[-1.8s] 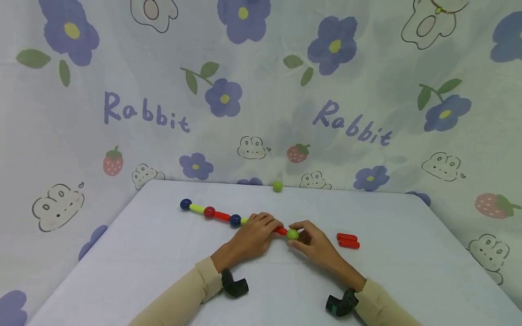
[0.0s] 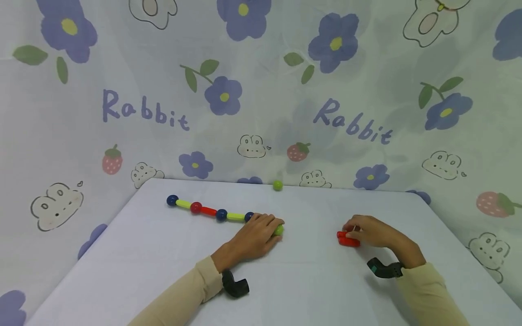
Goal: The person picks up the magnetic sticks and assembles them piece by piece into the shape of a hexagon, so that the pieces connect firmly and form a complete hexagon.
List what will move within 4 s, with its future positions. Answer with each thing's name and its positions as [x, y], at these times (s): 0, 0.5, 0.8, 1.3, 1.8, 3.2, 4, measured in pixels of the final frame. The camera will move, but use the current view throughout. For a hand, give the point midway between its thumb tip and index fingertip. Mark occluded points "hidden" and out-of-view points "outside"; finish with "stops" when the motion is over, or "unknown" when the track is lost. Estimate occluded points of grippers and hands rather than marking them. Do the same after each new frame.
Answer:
magnetic stick and ball chain: [235, 216] [233, 217] [233, 219] [232, 219] [225, 215] [219, 217] [219, 215]
red magnetic stick: [346, 235] [341, 225] [309, 228] [287, 237] [280, 231] [273, 239] [273, 236]
green magnetic ball: [277, 186] [277, 186] [277, 186] [277, 186] [277, 186] [280, 194] [288, 241]
left hand: [279, 233] [277, 236] [279, 237] [277, 241] [272, 231] [267, 238] [267, 236]
right hand: [344, 239] [336, 232] [302, 233] [281, 242] [281, 238] [272, 196] [281, 245]

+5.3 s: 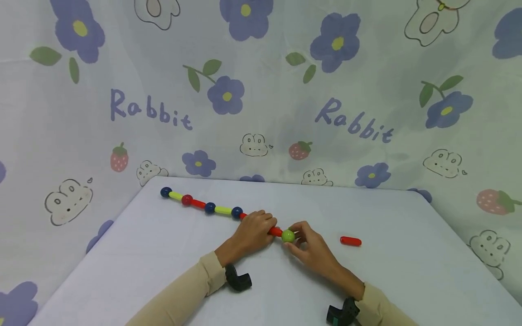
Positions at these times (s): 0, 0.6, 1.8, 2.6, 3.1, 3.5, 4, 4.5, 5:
magnetic stick and ball chain: [223, 211] [223, 211] [223, 211] [215, 207] [215, 207] [215, 207] [215, 207] [219, 208] [242, 210]
green magnetic ball: hidden hidden hidden [250, 223] [250, 223] [250, 223] [250, 222] [256, 222] [282, 219]
red magnetic stick: [276, 232] [276, 233] hidden hidden hidden hidden hidden [272, 228] [297, 222]
green magnetic ball: [288, 237] [288, 238] [288, 235] [280, 232] [280, 235] [280, 235] [280, 235] [284, 234] [311, 225]
red magnetic stick: [351, 241] [351, 241] [351, 241] [347, 238] [300, 234] [295, 238] [294, 237] [300, 237] [326, 227]
left hand: [269, 232] [271, 232] [287, 237] [279, 236] [281, 239] [281, 239] [280, 237] [265, 219] [207, 216]
right hand: [282, 239] [280, 237] [292, 233] [341, 244] [294, 239] [289, 240] [289, 241] [295, 241] [321, 232]

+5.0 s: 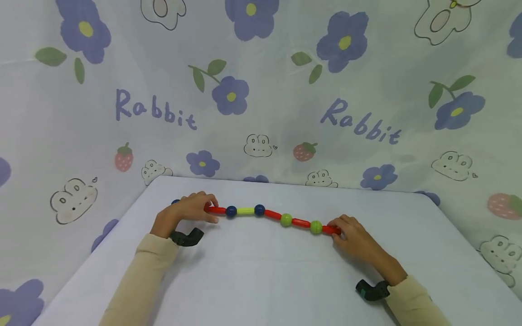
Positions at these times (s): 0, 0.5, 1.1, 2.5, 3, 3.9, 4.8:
magnetic stick and ball chain: [245, 211] [254, 202] [271, 200] [279, 204] stops
green magnetic ball: [286, 220] [292, 212] [309, 207] [316, 214] [316, 214] [314, 212] [314, 218]
red magnetic stick: [301, 224] [304, 220] [313, 217] [316, 222] [316, 222] [316, 223] [314, 231]
green magnetic ball: [316, 227] [318, 228] [318, 230] hidden hidden [318, 236] [314, 244]
red magnetic stick: [331, 230] [331, 235] [322, 247] [303, 249] [303, 248] [306, 243] [300, 250]
left hand: [211, 216] [223, 213] [223, 228] [273, 252] [273, 249] [264, 238] [261, 230]
right hand: [326, 234] [320, 232] [318, 246] [299, 253] [299, 252] [310, 241] [309, 232]

